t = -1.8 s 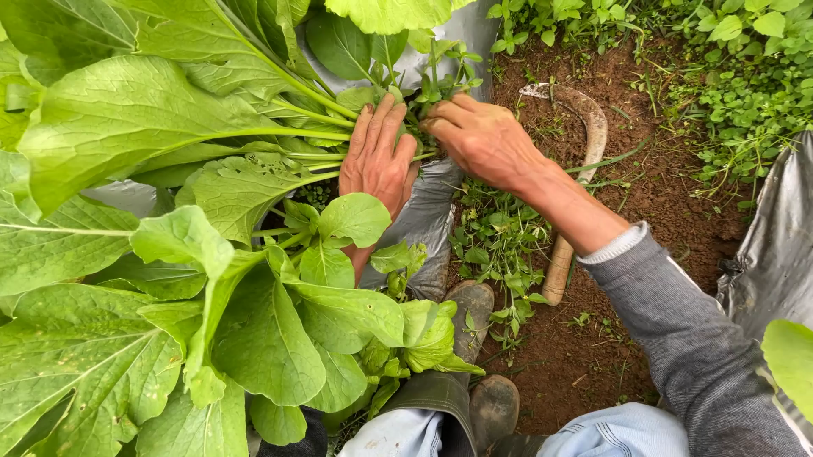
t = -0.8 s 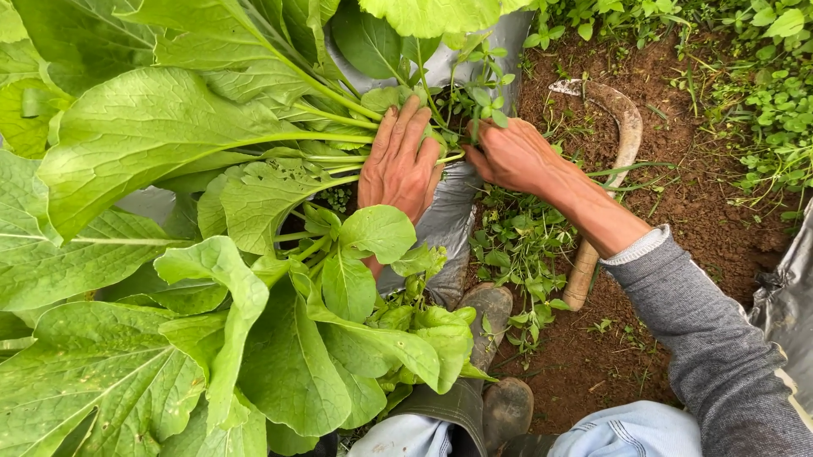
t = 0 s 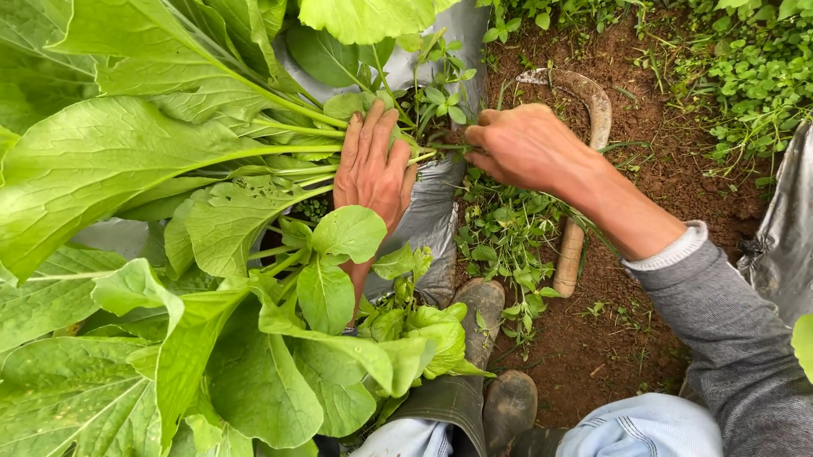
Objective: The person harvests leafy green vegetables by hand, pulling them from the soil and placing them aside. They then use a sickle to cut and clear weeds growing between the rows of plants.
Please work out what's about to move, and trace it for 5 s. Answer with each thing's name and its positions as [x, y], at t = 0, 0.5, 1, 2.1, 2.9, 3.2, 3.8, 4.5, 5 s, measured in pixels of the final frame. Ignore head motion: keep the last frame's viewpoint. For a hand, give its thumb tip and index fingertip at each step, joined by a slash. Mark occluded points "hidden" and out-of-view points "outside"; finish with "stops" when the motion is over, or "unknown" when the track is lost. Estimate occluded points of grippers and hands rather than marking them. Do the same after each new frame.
bunch of leafy weeds and grass: [467, 145] [437, 65] [437, 125] [423, 98] [452, 86] [442, 117] [519, 142] [462, 91] [455, 103]
right hand: [478, 155]/[476, 137] [428, 109]/[439, 90] [430, 133]/[444, 128] [414, 112]/[423, 116] [437, 113]/[440, 102] [437, 126]/[448, 124] [436, 157]/[437, 132] [453, 111]/[446, 114] [449, 114]/[440, 109]

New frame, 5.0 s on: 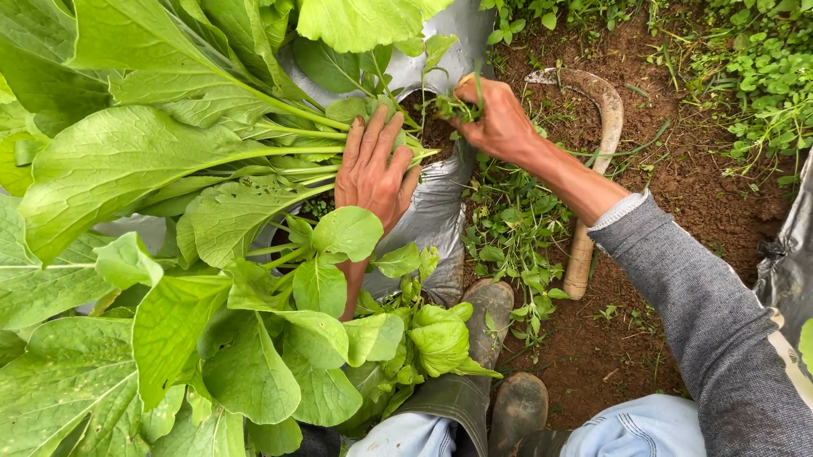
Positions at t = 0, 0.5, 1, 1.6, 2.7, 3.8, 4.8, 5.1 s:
bunch of leafy weeds and grass: [460, 104] [439, 77] [501, 77] [442, 158] [434, 191] [418, 184] [492, 86] [508, 71]
left hand: [423, 163]/[405, 159] [420, 162]/[406, 159] [397, 155]/[407, 141] [404, 150]/[412, 126] [343, 167]/[401, 132] [389, 126]/[393, 119] [376, 126]/[387, 128] [370, 130]/[385, 127]
right hand: [454, 115]/[445, 110] [423, 100]/[439, 116] [477, 89]/[472, 103] [435, 179]/[441, 173] [444, 175]/[434, 164] [404, 182]/[416, 173] [456, 135]/[457, 111] [498, 104]/[485, 99]

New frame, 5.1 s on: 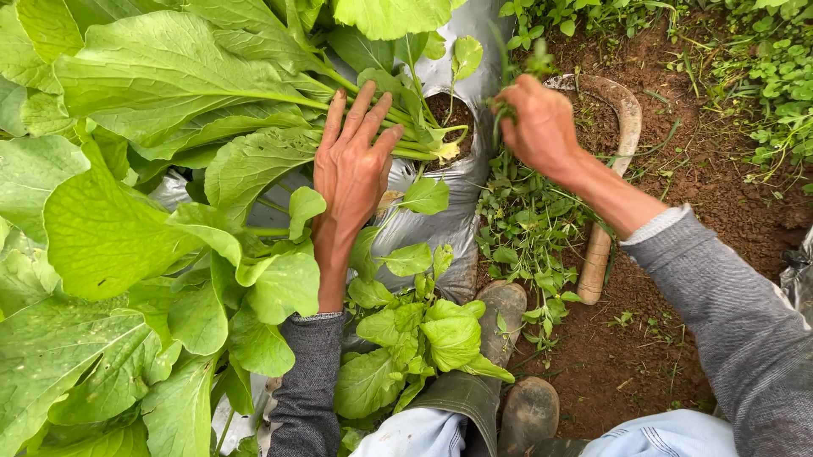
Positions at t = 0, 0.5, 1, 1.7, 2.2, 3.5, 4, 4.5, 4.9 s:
bunch of leafy weeds and grass: [523, 76] [555, 98] [553, 131] [553, 131] [553, 131] hidden hidden hidden hidden
left hand: [388, 130]/[402, 128] [399, 143]/[411, 136] [471, 191]/[479, 168] [556, 219]/[570, 192] [548, 203]/[562, 178] outside outside outside outside
right hand: [513, 108]/[500, 103] [556, 154]/[541, 124] [627, 142]/[629, 124] [653, 221]/[662, 201] [697, 215]/[693, 236] outside outside outside outside

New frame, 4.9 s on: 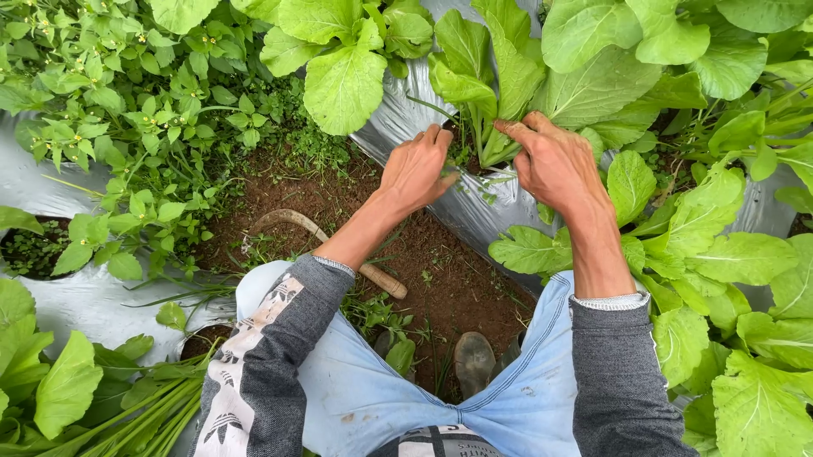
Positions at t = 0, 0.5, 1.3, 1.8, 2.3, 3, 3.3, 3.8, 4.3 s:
small bunch of thin weeds and grass blades: [452, 150] [465, 157] [466, 159] [492, 182] [483, 173] [354, 168] hidden hidden hidden
left hand: [452, 179]/[444, 147] [464, 176]/[464, 151] [451, 173]/[459, 164] [482, 186]/[481, 177] [471, 173]/[475, 167] [327, 170]/[351, 146] [392, 196]/[401, 167] [511, 250]/[514, 233] [533, 236]/[535, 228]
right hand: [528, 153]/[501, 129] [531, 157]/[505, 136] [535, 159]/[508, 137] [533, 160]/[505, 135] [533, 162]/[505, 123] [530, 156]/[500, 121] [530, 156]/[502, 124] [623, 171]/[598, 161] [708, 229]/[712, 222]

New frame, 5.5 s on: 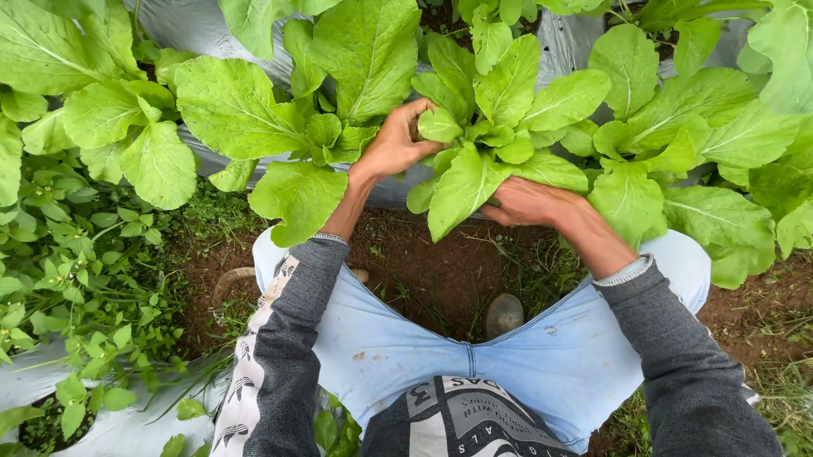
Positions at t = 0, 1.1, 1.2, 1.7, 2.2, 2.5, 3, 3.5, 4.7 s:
small bunch of round-leaved weeds: hidden [454, 193] [454, 193] [451, 196] [442, 190] [447, 166] [460, 187] [489, 180] [409, 202]
left hand: [451, 146]/[449, 117] [435, 156]/[434, 161] [441, 164]/[437, 169] [455, 188]/[449, 177] [428, 177]/[440, 181] [422, 165]/[440, 170] [423, 182]/[460, 180] [459, 182]/[485, 182] [398, 211]/[403, 197]
right hand: [471, 200]/[491, 208] [506, 133]/[475, 102] [503, 132]/[471, 122] [488, 141]/[463, 120] stops

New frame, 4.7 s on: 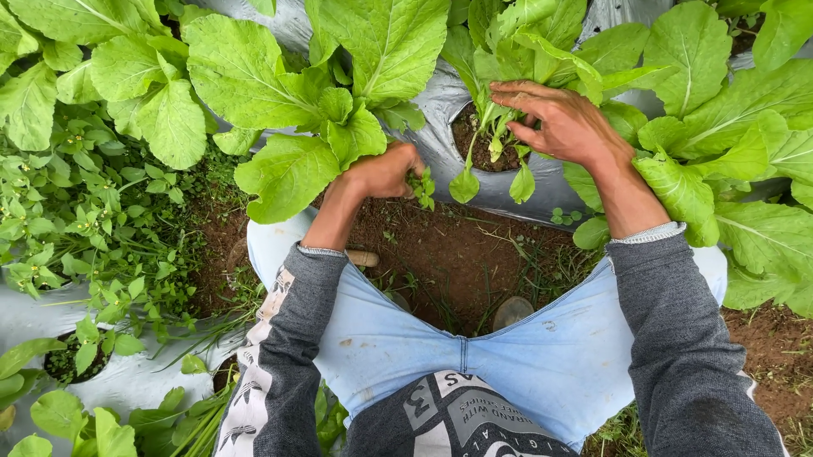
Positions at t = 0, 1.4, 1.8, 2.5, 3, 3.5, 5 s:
left hand: [411, 196]/[418, 182] [531, 86]/[503, 89] [482, 79]/[496, 47] [538, 3]/outside outside [521, 84]/outside outside
right hand: [510, 126]/[489, 97] [654, 99]/[652, 69] [586, 122]/[577, 116] [556, 101]/[536, 97] [477, 93]/[467, 77] [516, 77]/[551, 37] [544, 5]/outside

